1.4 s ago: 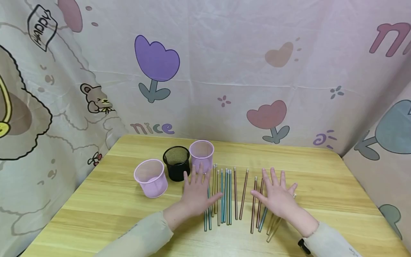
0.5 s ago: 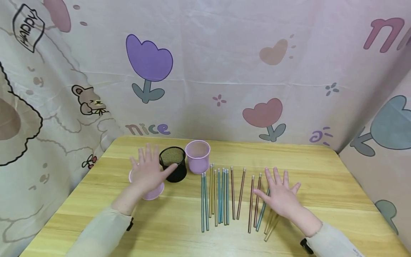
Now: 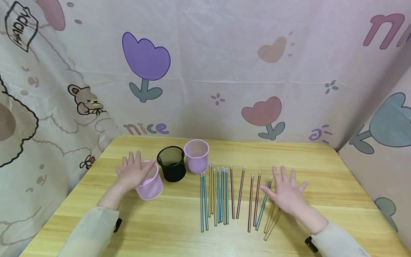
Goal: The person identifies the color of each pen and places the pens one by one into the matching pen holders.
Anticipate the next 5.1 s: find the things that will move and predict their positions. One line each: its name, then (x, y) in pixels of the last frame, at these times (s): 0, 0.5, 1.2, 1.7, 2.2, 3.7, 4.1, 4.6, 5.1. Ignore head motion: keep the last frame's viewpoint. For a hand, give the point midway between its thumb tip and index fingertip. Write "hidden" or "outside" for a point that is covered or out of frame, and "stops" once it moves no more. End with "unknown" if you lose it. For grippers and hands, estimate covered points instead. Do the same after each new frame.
gold pencil: (275, 219) (275, 219) (274, 216) (289, 220) (289, 205) (244, 138) (223, 134) (211, 142) (208, 146)
left hand: (140, 156) (141, 157) (140, 156) (140, 160) (142, 169) stops
right hand: (265, 177) (287, 185) (287, 203) (290, 203) (290, 188) (253, 131) (231, 128) (218, 134) (214, 138)

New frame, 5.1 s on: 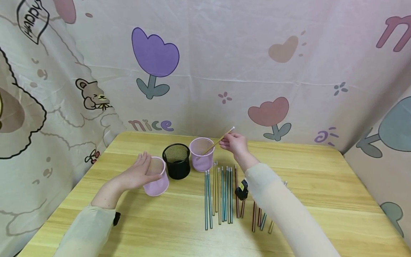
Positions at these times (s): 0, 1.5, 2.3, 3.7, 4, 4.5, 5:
gold pencil: (271, 228) (271, 228) (278, 206) (286, 206) (285, 205) (284, 202) (282, 191)
right hand: (220, 136) (277, 168) (280, 192) (281, 189) (281, 188) (281, 185) (283, 175)

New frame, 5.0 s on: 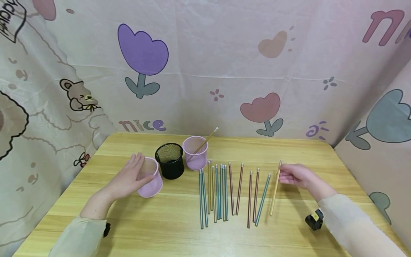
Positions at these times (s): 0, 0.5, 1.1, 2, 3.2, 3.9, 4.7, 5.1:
gold pencil: (275, 188) (272, 175) (270, 165) (248, 136) (218, 135) (210, 140) (204, 144) (204, 144)
right hand: (276, 171) (278, 160) (277, 151) (259, 127) (225, 125) (215, 132) (218, 136) (236, 141)

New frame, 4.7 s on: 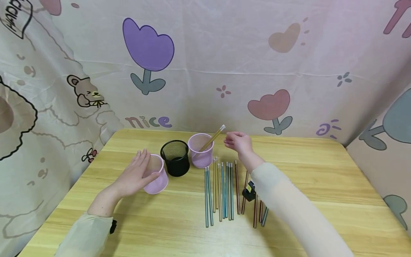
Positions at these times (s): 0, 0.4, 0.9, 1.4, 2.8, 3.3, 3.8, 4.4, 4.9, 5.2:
blue pencil: (265, 216) (265, 216) (265, 216) (265, 216) (269, 200) (268, 194) (268, 189) (266, 179) (253, 158) (239, 144)
right hand: (224, 134) (243, 140) (265, 154) (275, 176) (267, 186) (268, 179) (267, 174) (270, 165) (261, 147) (248, 136)

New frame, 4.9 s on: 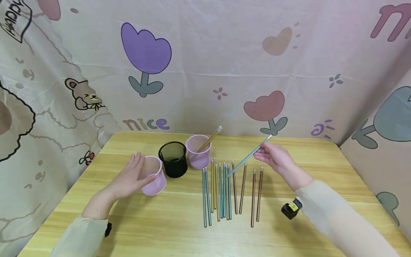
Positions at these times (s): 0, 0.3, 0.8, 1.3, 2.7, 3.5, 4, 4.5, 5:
blue pencil: (249, 156) (235, 144) (209, 135) (192, 141) (180, 150) stops
right hand: (257, 147) (245, 137) (216, 127) (197, 132) (206, 151) (261, 163) (270, 176) (265, 183) (258, 182)

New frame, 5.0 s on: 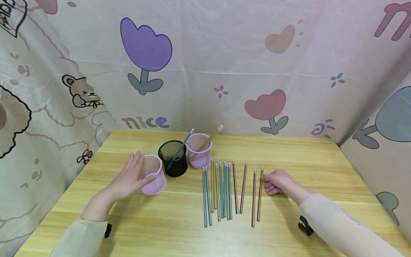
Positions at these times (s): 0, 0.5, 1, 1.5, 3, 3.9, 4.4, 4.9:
red pencil: (260, 194) (260, 194) (263, 193) (265, 189) (219, 154) (213, 147) (202, 149) (200, 149)
pink mesh pen holder: hidden hidden hidden hidden (155, 177) (167, 178) (173, 178) hidden
right hand: (259, 182) (256, 183) (258, 182) (261, 178) (224, 145) (218, 139) (209, 141) (203, 142)

